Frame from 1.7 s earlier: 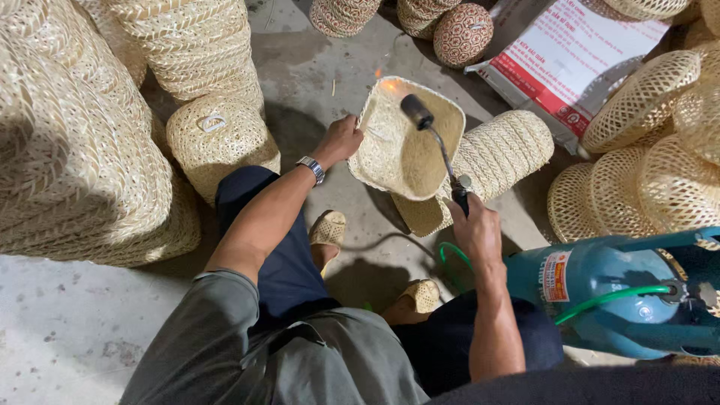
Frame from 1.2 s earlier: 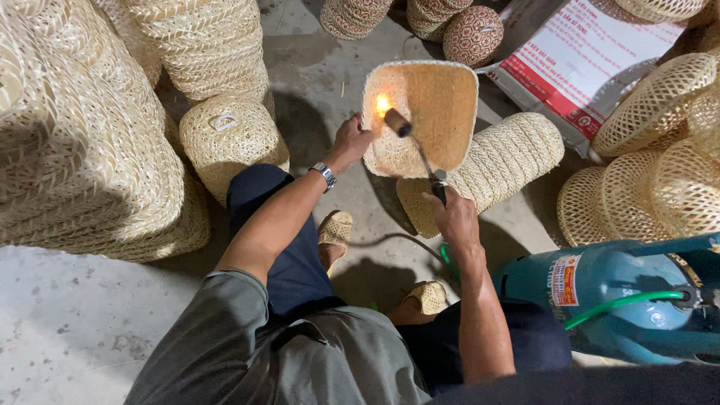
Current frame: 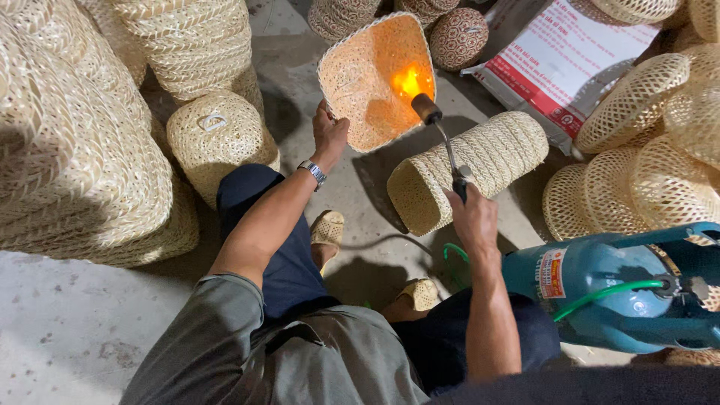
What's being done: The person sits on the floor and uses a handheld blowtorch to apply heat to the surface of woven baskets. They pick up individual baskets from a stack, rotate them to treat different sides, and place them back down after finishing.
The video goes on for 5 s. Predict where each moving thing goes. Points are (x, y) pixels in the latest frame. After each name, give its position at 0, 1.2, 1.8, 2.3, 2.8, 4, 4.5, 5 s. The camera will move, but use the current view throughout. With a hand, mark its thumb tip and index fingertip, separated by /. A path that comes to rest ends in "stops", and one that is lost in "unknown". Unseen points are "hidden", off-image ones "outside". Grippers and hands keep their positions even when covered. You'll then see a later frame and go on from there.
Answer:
handheld gas blowtorch: (448, 146) (476, 143) (428, 151) (417, 171) (517, 160) (424, 180) (448, 160) (459, 167)
square woven basket with white loop: (377, 82) (386, 107) (396, 123) (384, 138) (392, 146) (337, 100) (328, 88) (230, 89)
left hand: (345, 119)/(339, 99) (339, 108)/(337, 101) (351, 116)/(345, 118) (352, 118)/(346, 116) (351, 170)/(355, 157) (294, 90)/(306, 86) (281, 83)/(285, 95) (165, 108)/(181, 92)
right hand: (450, 193)/(463, 197) (469, 192)/(475, 206) (433, 193)/(445, 195) (424, 207)/(437, 213) (505, 209)/(500, 220) (443, 223)/(449, 236) (458, 210)/(459, 220) (467, 214)/(466, 226)

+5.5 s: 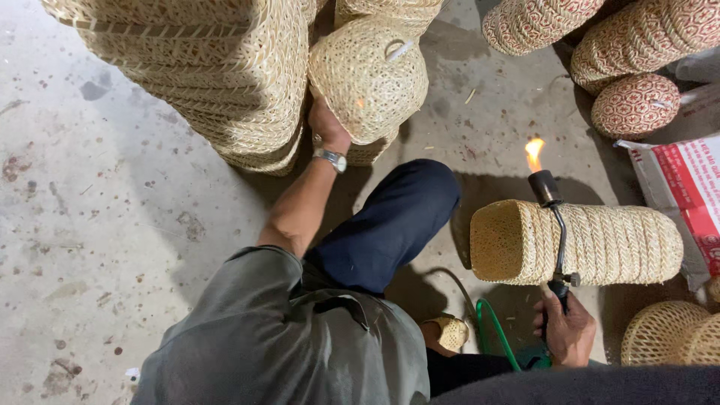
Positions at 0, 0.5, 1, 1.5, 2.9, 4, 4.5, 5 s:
handheld gas blowtorch: (561, 237) (556, 236) (555, 238) (564, 243) outside (699, 264) (699, 260) (706, 269)
square woven basket with white loop: (368, 79) (367, 87) (371, 92) (375, 90) (396, 86) stops
square woven basket with white loop: (496, 242) (496, 242) (496, 242) (496, 242) (496, 242) (491, 222) (489, 221) (468, 212)
left hand: (314, 93)/(323, 87) (372, 131)/(334, 91) (372, 125)/(344, 86) (407, 74)/(401, 70) (538, 217)/(519, 216) (525, 223)/(513, 214) (525, 222)/(521, 208) (509, 211)/(502, 183)
right hand: (547, 290)/(539, 297) (540, 290)/(533, 299) (540, 292)/(534, 298) (543, 293)/(538, 302) (652, 314)/(640, 320) (641, 308)/(635, 306) (636, 304)/(622, 307) (642, 310)/(634, 307)

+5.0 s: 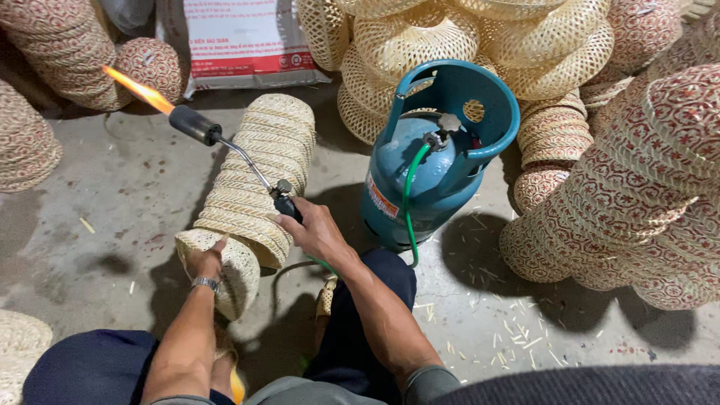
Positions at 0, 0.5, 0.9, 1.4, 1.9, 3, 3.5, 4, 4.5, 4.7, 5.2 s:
handheld gas blowtorch: (245, 159) (249, 178) (219, 220) (216, 197) (208, 192) (195, 213) (186, 200) (164, 204) (138, 225) (135, 233) (185, 238)
square woven basket with white loop: (221, 270) (109, 225) (75, 224) (82, 230) (72, 213) (39, 194) (30, 215) (34, 228) (52, 218) (48, 212) (43, 210)
left hand: (224, 235)/(195, 233) (76, 228)/(77, 232) outside outside outside outside outside outside/(10, 269) (20, 242)/(45, 249) (19, 243)/(37, 244) outside/(7, 233)
right hand: (276, 217)/(283, 211) (286, 223)/(293, 224) (270, 252)/(289, 260) (269, 230)/(290, 238) (264, 231)/(284, 240) (244, 250)/(263, 254) (240, 240)/(258, 242) (218, 240)/(240, 238) (197, 253)/(221, 245) (194, 267)/(214, 251) (231, 267)/(251, 266)

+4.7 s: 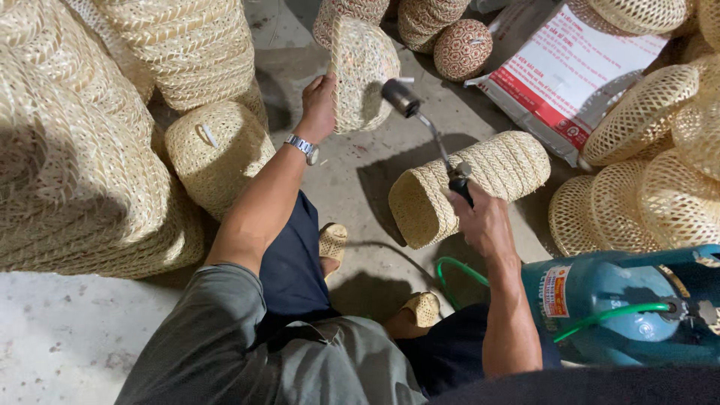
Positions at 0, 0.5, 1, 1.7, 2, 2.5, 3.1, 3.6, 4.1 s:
handheld gas blowtorch: (438, 139) (432, 167) (464, 156) (486, 139) (490, 132) (467, 106) (525, 115) (497, 137) (437, 144)
square woven basket with white loop: (363, 74) (349, 69) (362, 72) (366, 88) (381, 65) (406, 96) (421, 158) (410, 167) (410, 132)
left hand: (331, 76)/(335, 85) (308, 70)/(320, 63) (323, 64)/(330, 68) (364, 109)/(356, 106) (366, 127)/(362, 131) (384, 154)/(381, 158) (417, 157)/(413, 120) (370, 140)/(358, 149) (365, 136)/(363, 136)
right hand: (446, 193)/(457, 195) (439, 212)/(444, 224) (471, 206)/(471, 222) (500, 192)/(506, 213) (501, 184)/(509, 207) (465, 156)/(470, 171) (483, 174)/(491, 182) (486, 192)/(489, 202) (438, 202)/(450, 203)

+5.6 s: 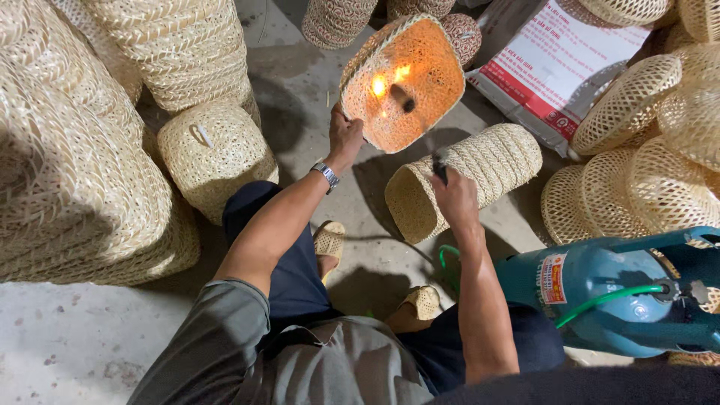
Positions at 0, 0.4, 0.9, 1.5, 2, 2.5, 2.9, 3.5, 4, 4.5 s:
handheld gas blowtorch: (425, 137) (437, 157) (459, 146) (457, 142) (415, 122) (518, 158) (510, 166) (474, 165) (494, 170) (475, 172)
square woven basket with white loop: (402, 83) (378, 61) (388, 75) (395, 93) (403, 115) (351, 49) (233, 95) (212, 154) (211, 139) (201, 154)
left hand: (359, 119)/(352, 100) (345, 107)/(331, 86) (348, 112)/(338, 92) (354, 116)/(349, 102) (359, 124)/(355, 110) (305, 90)/(287, 62) (195, 146)/(154, 110) (262, 169)/(226, 140) (218, 99)/(234, 94) (194, 120)/(193, 108)
right hand: (431, 174)/(443, 175) (444, 204)/(455, 207) (461, 189)/(474, 192) (455, 185)/(466, 197) (421, 172)/(433, 170) (506, 216)/(502, 225) (499, 217)/(496, 230) (475, 224)/(473, 233) (489, 227)/(489, 240) (475, 232)/(475, 240)

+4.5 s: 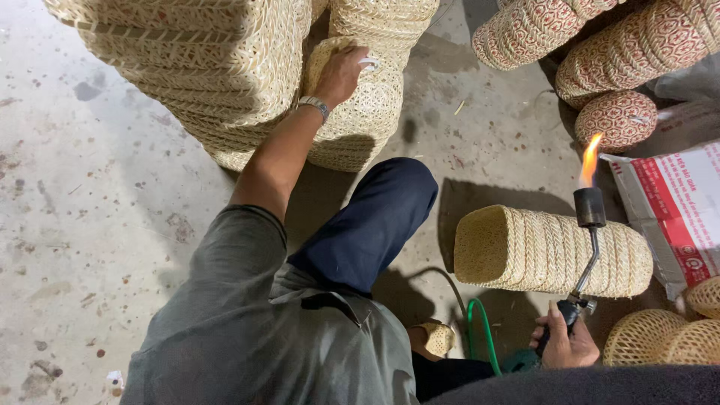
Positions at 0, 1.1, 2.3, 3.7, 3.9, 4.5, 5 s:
handheld gas blowtorch: (594, 254) (692, 280) (677, 280) (620, 251) (629, 250) (573, 245) (566, 235)
square woven basket with white loop: (480, 245) (480, 245) (476, 236) (516, 124) (527, 117) (535, 86) (529, 88)
left hand: (364, 62)/(368, 51) (507, 204)/(484, 195) (503, 225)/(501, 219) (484, 55)/(481, 66) (488, 72)/(490, 57) (476, 52)/(498, 54) (464, 52)/(469, 63)
right hand: (555, 309)/(549, 315) (620, 316)/(608, 320) (616, 317)/(604, 316) (598, 312)/(583, 330) (603, 313)/(586, 332) (560, 300)/(550, 318) (551, 295)/(540, 313)

